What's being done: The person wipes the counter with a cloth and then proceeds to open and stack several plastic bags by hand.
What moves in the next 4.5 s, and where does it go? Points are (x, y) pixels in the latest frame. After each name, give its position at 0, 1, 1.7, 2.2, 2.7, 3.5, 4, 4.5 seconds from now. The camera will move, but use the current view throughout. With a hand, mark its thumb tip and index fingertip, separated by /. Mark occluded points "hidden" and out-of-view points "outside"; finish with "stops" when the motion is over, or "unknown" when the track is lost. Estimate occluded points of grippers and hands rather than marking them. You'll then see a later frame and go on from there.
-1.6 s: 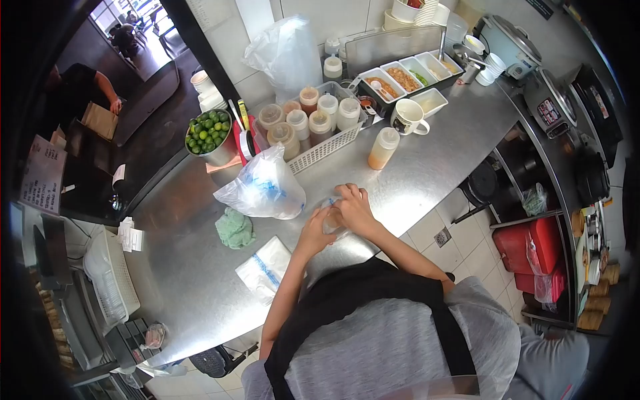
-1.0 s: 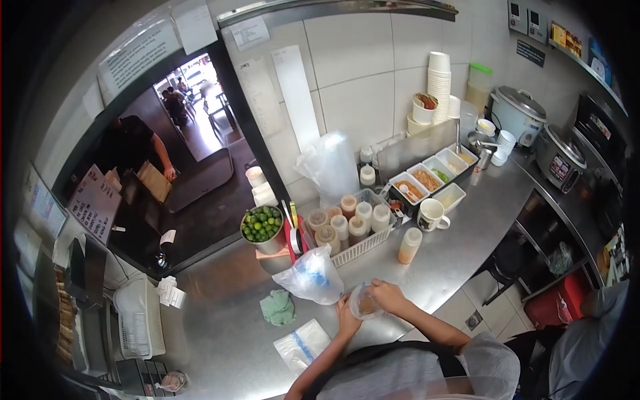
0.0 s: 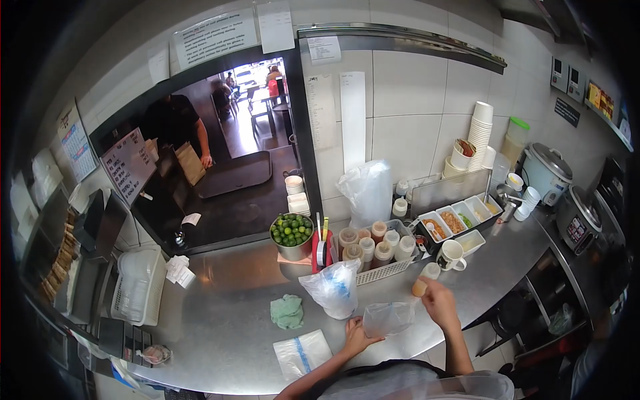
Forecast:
small sauce cup in clear plastic wrap: (385, 319) (374, 332) (262, 365) (264, 385) (265, 360) (207, 326) (213, 346) (197, 349)
left hand: (383, 339)/(372, 320) (366, 340)/(365, 332) (253, 373)/(246, 369) outside/(269, 399) (254, 363)/(251, 358) (210, 327)/(218, 322) (215, 336)/(222, 329) (205, 350)/(212, 349)
right hand: (418, 298)/(421, 282) (361, 339)/(362, 334) (275, 361)/(255, 356) (260, 381)/(261, 375) (269, 353)/(260, 351) (204, 336)/(209, 326) (212, 344)/(204, 334) (195, 346)/(188, 336)

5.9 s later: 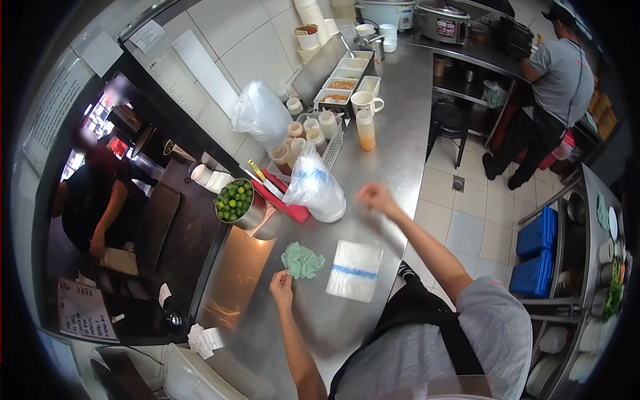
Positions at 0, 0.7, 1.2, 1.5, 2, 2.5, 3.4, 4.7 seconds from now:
squeeze bottle of orange sauce: (366, 130) (341, 72) (300, 107) stops
upright stack of opened plastic bags: (316, 186) (316, 186) (316, 186) (316, 186) (316, 186) (316, 186) (316, 186) (322, 199)
clear plastic bag with blue print: hidden hidden hidden (333, 264) (337, 236) (300, 254) (376, 232) (318, 190)
clear plastic bag with blue print: hidden hidden hidden hidden hidden (364, 199) hidden (376, 219)
left hand: (290, 275)/(289, 272) (294, 277)/(285, 271) (355, 280)/(348, 279) (311, 276)/(313, 277) (317, 244)/(317, 240) (284, 267)/(285, 265) (349, 230)/(360, 238) (312, 213)/(308, 209)
right hand: (357, 200)/(360, 197) (338, 77)/(340, 59) (304, 117)/(301, 104) (330, 124)/(327, 123) (333, 218)/(326, 210) (356, 166)/(350, 160) (384, 182)/(393, 198) (329, 192)/(324, 187)

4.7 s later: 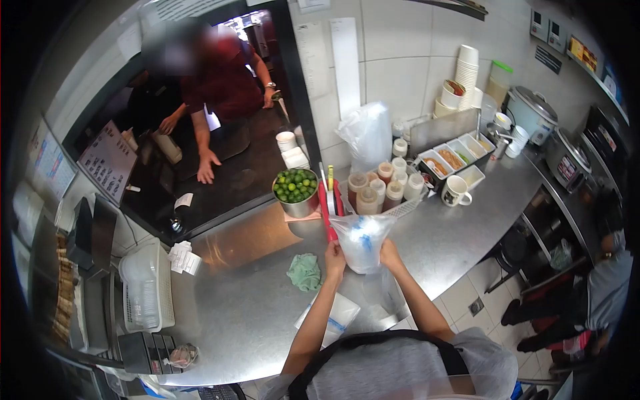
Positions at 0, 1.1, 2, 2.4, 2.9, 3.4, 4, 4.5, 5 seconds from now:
clear plastic bag with blue print: (386, 292) (348, 306) (310, 302) (299, 313) (309, 314) (324, 297) (351, 242) (361, 239) (365, 242)
left hand: (345, 246)/(344, 241) (268, 191)/(266, 197) (320, 279)/(319, 273) (325, 287)/(326, 280) (328, 287)/(327, 290) (333, 285)/(337, 295) (342, 231)/(346, 215) (346, 254)/(353, 245) (345, 249)/(349, 243)
right hand: (370, 243)/(371, 235) (353, 282)/(350, 277) (355, 268)/(359, 261) (340, 286)/(338, 275) (344, 300)/(343, 295) (374, 284)/(362, 257) (376, 225)/(368, 218) (363, 249)/(359, 242) (367, 239)/(362, 246)

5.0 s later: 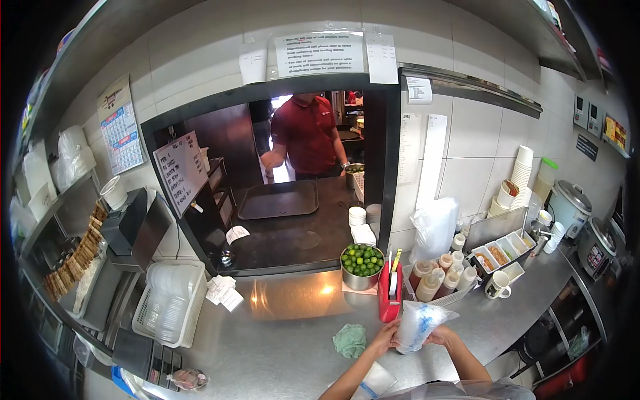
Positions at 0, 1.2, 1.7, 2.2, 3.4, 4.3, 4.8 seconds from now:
clear plastic bag with blue print: hidden hidden (374, 368) (393, 354) (370, 358) (409, 384) (410, 382)
left hand: (396, 326)/(400, 321) (368, 375)/(367, 364) (352, 359)/(354, 359) (378, 354)/(376, 339) (346, 354)/(348, 345) (398, 361)/(396, 361) (386, 354)/(394, 362)
right hand: (419, 320)/(412, 325) (416, 358)/(411, 358) (405, 370)/(403, 356) (390, 343)/(392, 339) (444, 346)/(447, 338) (412, 379)/(406, 374) (430, 377)/(429, 382)

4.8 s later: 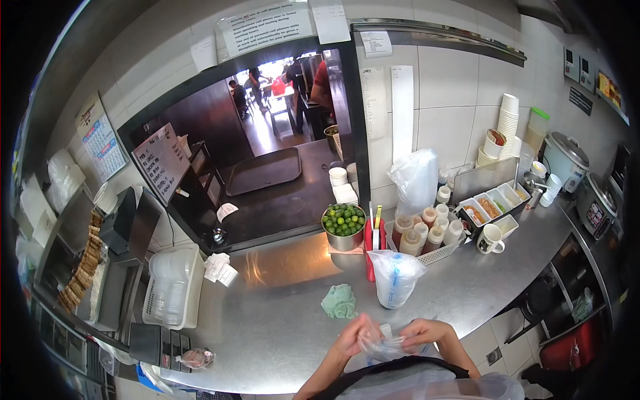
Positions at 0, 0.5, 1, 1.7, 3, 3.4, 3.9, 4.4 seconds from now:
clear plastic bag with blue print: (382, 345) (404, 307) (420, 286) (418, 272) (398, 267) (394, 269) (387, 266) (387, 266)
clear plastic bag with blue print: hidden hidden hidden hidden (414, 328) (409, 328) (413, 333) (395, 323)
left hand: (364, 315)/(372, 323) (389, 289)/(392, 292) (393, 266)/(395, 265) (381, 259)/(379, 260) (381, 299)/(375, 288) (397, 305)/(377, 274) (399, 323)/(370, 296) (386, 322)/(387, 316)
right hand: (406, 340)/(408, 346) (432, 277)/(431, 279) (428, 253)/(428, 256) (416, 272)/(417, 264) (412, 291)/(413, 284) (402, 296)/(404, 286) (408, 299)/(402, 302) (409, 292)/(400, 295)

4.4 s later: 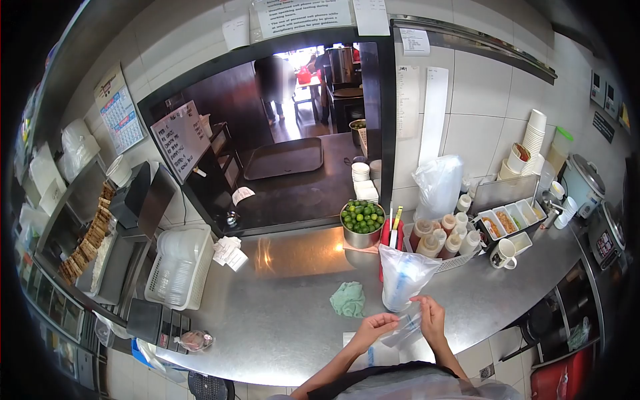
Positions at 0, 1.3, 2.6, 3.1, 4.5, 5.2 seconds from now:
clear plastic bag with blue print: (405, 329) (405, 323) (404, 279) (404, 284) (408, 277) (408, 277)
left hand: (395, 327)/(397, 321) (395, 289)/(396, 290) (384, 286)/(386, 287) (382, 302)/(382, 303) (361, 339)/(361, 330) (358, 314)/(360, 315)
right hand: (424, 299)/(414, 301) (438, 294)/(437, 288) (410, 279)/(409, 273) (419, 290)/(418, 286) (413, 314)/(438, 292) (386, 334)/(396, 306)

